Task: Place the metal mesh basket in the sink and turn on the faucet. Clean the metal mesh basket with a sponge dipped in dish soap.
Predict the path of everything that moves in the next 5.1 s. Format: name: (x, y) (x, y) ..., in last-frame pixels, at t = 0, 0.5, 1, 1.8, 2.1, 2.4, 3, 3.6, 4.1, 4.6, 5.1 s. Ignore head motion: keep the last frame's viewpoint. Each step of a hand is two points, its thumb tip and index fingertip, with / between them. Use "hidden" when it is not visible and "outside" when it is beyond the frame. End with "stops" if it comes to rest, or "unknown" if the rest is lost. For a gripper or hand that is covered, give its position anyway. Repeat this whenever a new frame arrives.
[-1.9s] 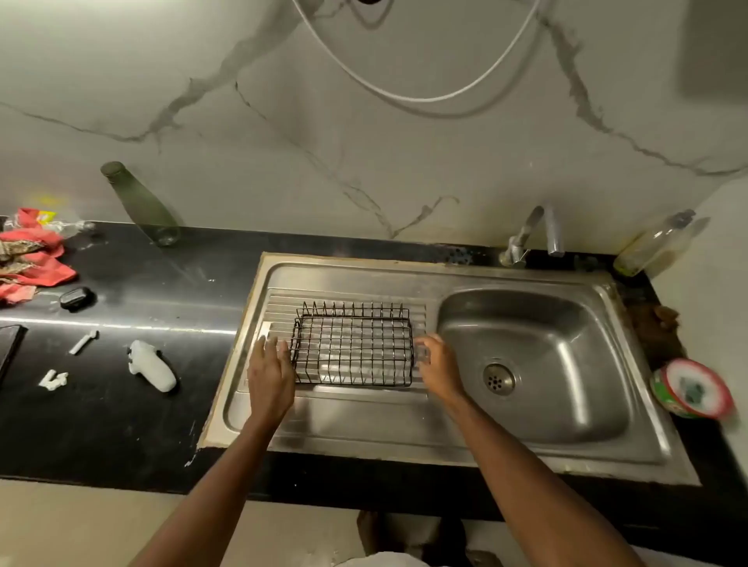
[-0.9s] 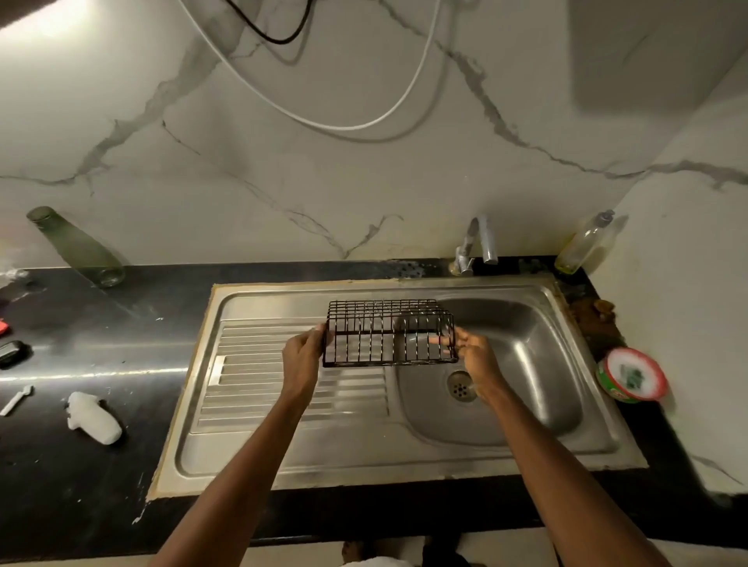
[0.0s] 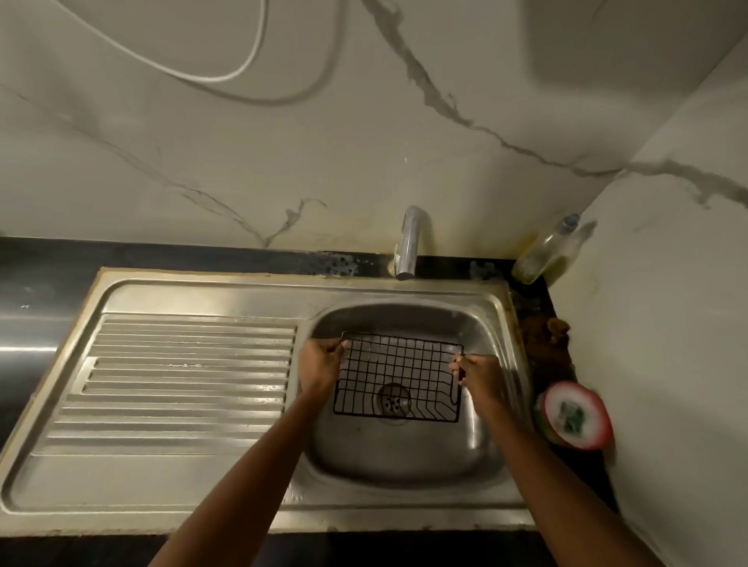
green sponge: (572, 417) (572, 417) (572, 417) (572, 417) (572, 417) (572, 417) (572, 417) hidden hidden (578, 411) (597, 405)
chrome faucet handle: (396, 260) (396, 260) (396, 260) (394, 260) (391, 265) (387, 274) stops
left hand: (347, 345)/(349, 353) (339, 352)/(345, 365) (340, 350)/(347, 360) (398, 277)/(390, 269) (386, 270)/(390, 280) (382, 291)/(383, 297) (459, 360)/(462, 363) (537, 419)/(529, 405) (531, 420)/(526, 404) (536, 432)/(531, 415) (549, 445)/(535, 418)
right hand: (458, 358)/(452, 365) (455, 364)/(450, 366) (452, 363)/(446, 367) (443, 391)/(430, 390) (427, 375)/(421, 377) (420, 358)/(416, 361) (484, 366)/(479, 359) (556, 410)/(579, 405) (572, 408)/(586, 390) (590, 409)/(589, 410) (583, 420)/(586, 395)

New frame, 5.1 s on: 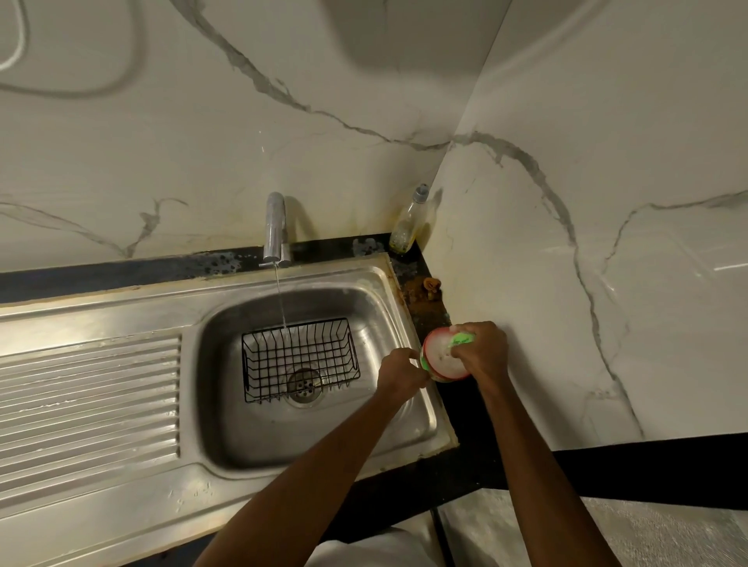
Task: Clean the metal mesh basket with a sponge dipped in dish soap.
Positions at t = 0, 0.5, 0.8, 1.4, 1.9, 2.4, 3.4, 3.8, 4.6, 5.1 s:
black wire mesh basket: (299, 360) (299, 360) (299, 360) (304, 362) (310, 366) (302, 379) (291, 336) (289, 337) (294, 345) (292, 348)
green sponge: (462, 339) (468, 333) (460, 336) (354, 326) (343, 333) (323, 330) (293, 317) (299, 314) (308, 310) (279, 311)
left hand: (430, 382)/(420, 363) (430, 385)/(418, 364) (381, 367)/(372, 354) (261, 365)/(252, 370) (268, 364)/(246, 363) (269, 379)/(268, 362) (256, 338)/(244, 318) (258, 339)/(240, 315) (266, 349)/(252, 323) (276, 352)/(251, 326)
right hand: (452, 354)/(452, 333) (463, 345)/(455, 333) (454, 347)/(453, 329) (358, 333)/(350, 322) (347, 342)/(339, 327) (325, 331)/(330, 318) (316, 330)/(306, 305) (326, 321)/(314, 298) (333, 314)/(326, 295) (302, 329)/(291, 307)

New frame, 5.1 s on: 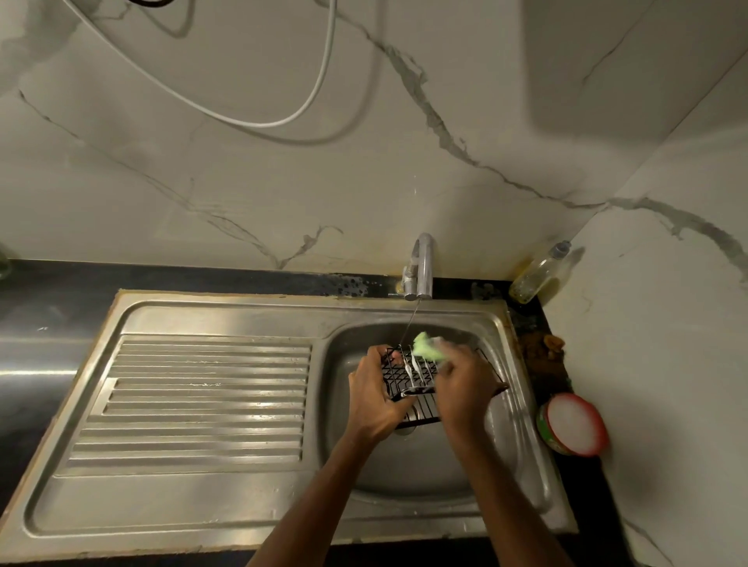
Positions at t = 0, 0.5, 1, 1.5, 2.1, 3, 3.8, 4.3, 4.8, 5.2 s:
black wire mesh basket: (425, 383) (448, 381) (424, 376) (424, 383) (426, 373) (430, 384) (453, 386) (427, 378) (415, 388) (406, 399)
green sponge: (428, 347) (408, 356) (429, 358) (440, 356) (417, 371) (423, 359) (392, 364) (412, 386) (460, 365) (450, 368)
left hand: (418, 386)/(397, 355) (420, 389)/(401, 357) (413, 392)/(395, 353) (418, 388)/(396, 357) (415, 373)/(393, 350) (413, 389)/(396, 359) (419, 400)/(408, 363) (407, 395)/(384, 356) (400, 417)/(387, 361) (381, 375)/(374, 353)
right hand: (442, 369)/(436, 345) (432, 376)/(417, 351) (455, 370)/(444, 344) (455, 369)/(446, 341) (439, 394)/(425, 371) (453, 379)/(443, 354) (430, 391)/(413, 358) (428, 400)/(420, 378) (467, 376)/(469, 358) (461, 385)/(454, 364)

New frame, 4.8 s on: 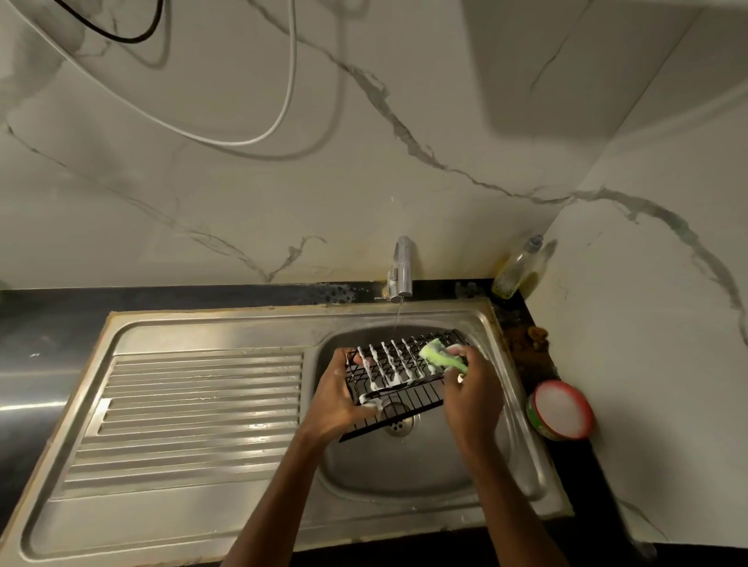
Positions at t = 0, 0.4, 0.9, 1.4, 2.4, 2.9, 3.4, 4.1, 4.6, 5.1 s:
black wire mesh basket: (400, 382) (392, 394) (409, 389) (409, 376) (392, 373) (395, 377) (399, 374) (406, 367) (405, 368) (411, 373)
green sponge: (442, 357) (433, 361) (432, 355) (396, 366) (416, 354) (464, 353) (466, 337) (401, 345) (414, 354) (390, 385)
left hand: (387, 411)/(371, 358) (365, 371)/(359, 352) (371, 385)/(371, 388) (366, 394)/(362, 388) (356, 385)/(355, 375) (355, 382)/(355, 370) (356, 382)/(356, 373) (366, 373)/(365, 363) (367, 358)/(365, 356) (367, 371)/(368, 374)
right hand: (449, 367)/(450, 349) (445, 376)/(436, 357) (441, 371)/(439, 350) (421, 378)/(411, 363) (452, 361)/(442, 347) (492, 372)/(481, 349) (480, 358)/(472, 337) (413, 362)/(409, 345) (423, 373)/(414, 358) (415, 390)/(401, 380)

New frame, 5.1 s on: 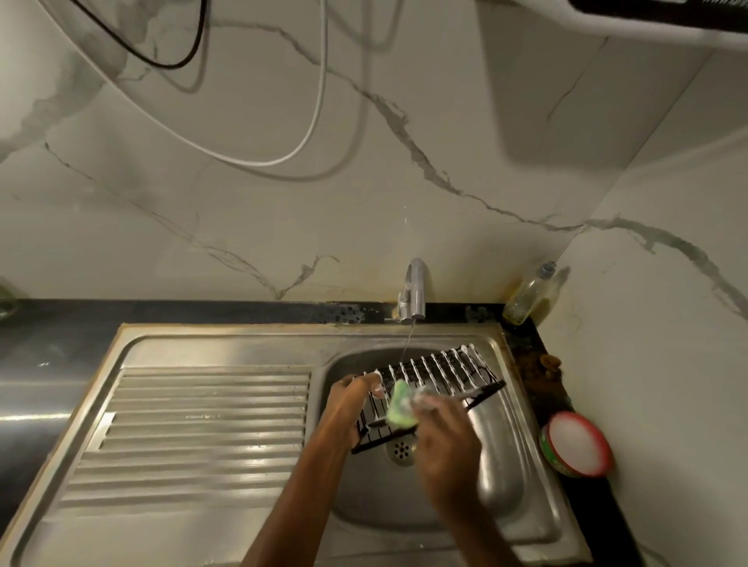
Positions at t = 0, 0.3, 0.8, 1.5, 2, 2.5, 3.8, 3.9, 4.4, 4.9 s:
black wire mesh basket: (423, 392) (417, 392) (409, 400) (410, 404) (406, 383) (422, 389) (414, 393) (415, 396) (414, 392) (438, 391)
green sponge: (402, 403) (447, 371) (439, 362) (447, 382) (458, 382) (391, 409) (468, 363) (459, 358) (494, 367) (481, 357)
left hand: (378, 387)/(379, 390) (388, 388)/(385, 389) (386, 392)/(373, 378) (378, 384)/(367, 369) (360, 376)/(361, 372) (372, 369)/(368, 373) (375, 372)/(371, 372) (380, 373)/(376, 375) (357, 381)/(360, 380) (370, 372)/(380, 381)
right hand: (428, 410)/(414, 398) (473, 385)/(465, 367) (460, 380)/(452, 358) (480, 390)/(460, 370) (490, 400)/(477, 384) (422, 407)/(416, 404) (495, 375)/(486, 365) (468, 382)/(461, 364) (502, 390)/(502, 369) (484, 374)/(480, 351)

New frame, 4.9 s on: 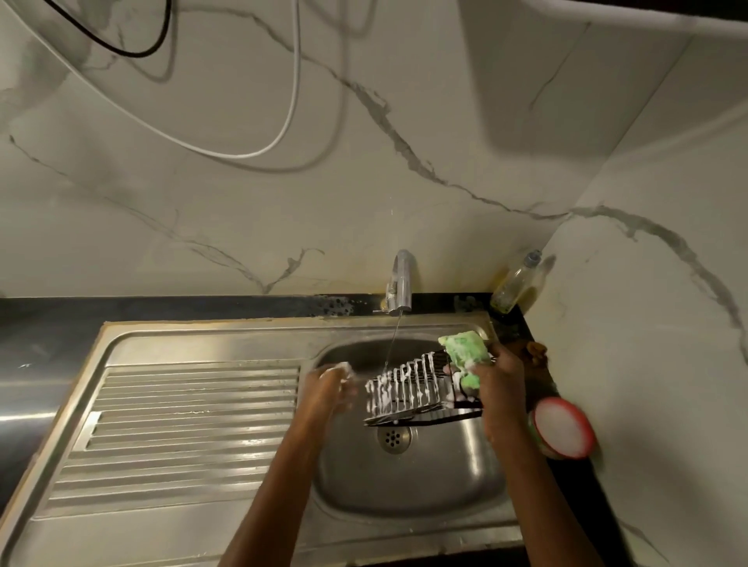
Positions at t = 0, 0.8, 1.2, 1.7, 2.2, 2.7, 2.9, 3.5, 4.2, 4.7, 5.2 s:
black wire mesh basket: (423, 388) (425, 391) (423, 397) (433, 389) (432, 392) (418, 397) (429, 397) (413, 397) (410, 399) (415, 394) (425, 395)
green sponge: (465, 353) (468, 354) (457, 363) (410, 383) (408, 390) (443, 406) (425, 404) (464, 390) (477, 384) (437, 353) (398, 384)
left hand: (355, 371)/(366, 379) (406, 379)/(395, 382) (403, 381)/(396, 384) (405, 381)/(401, 384) (402, 376)/(399, 383) (396, 368)/(394, 382) (404, 361)/(400, 383) (394, 366)/(386, 380) (372, 366)/(373, 371) (395, 370)/(388, 372) (396, 379)/(397, 382)
right hand: (469, 370)/(464, 347) (475, 372)/(472, 350) (476, 380)/(464, 357) (441, 398)/(428, 374) (447, 394)/(431, 371) (488, 423)/(465, 389) (457, 423)/(435, 390) (494, 406)/(481, 376) (498, 402)/(488, 375) (461, 372)/(453, 347) (428, 399)/(413, 372)

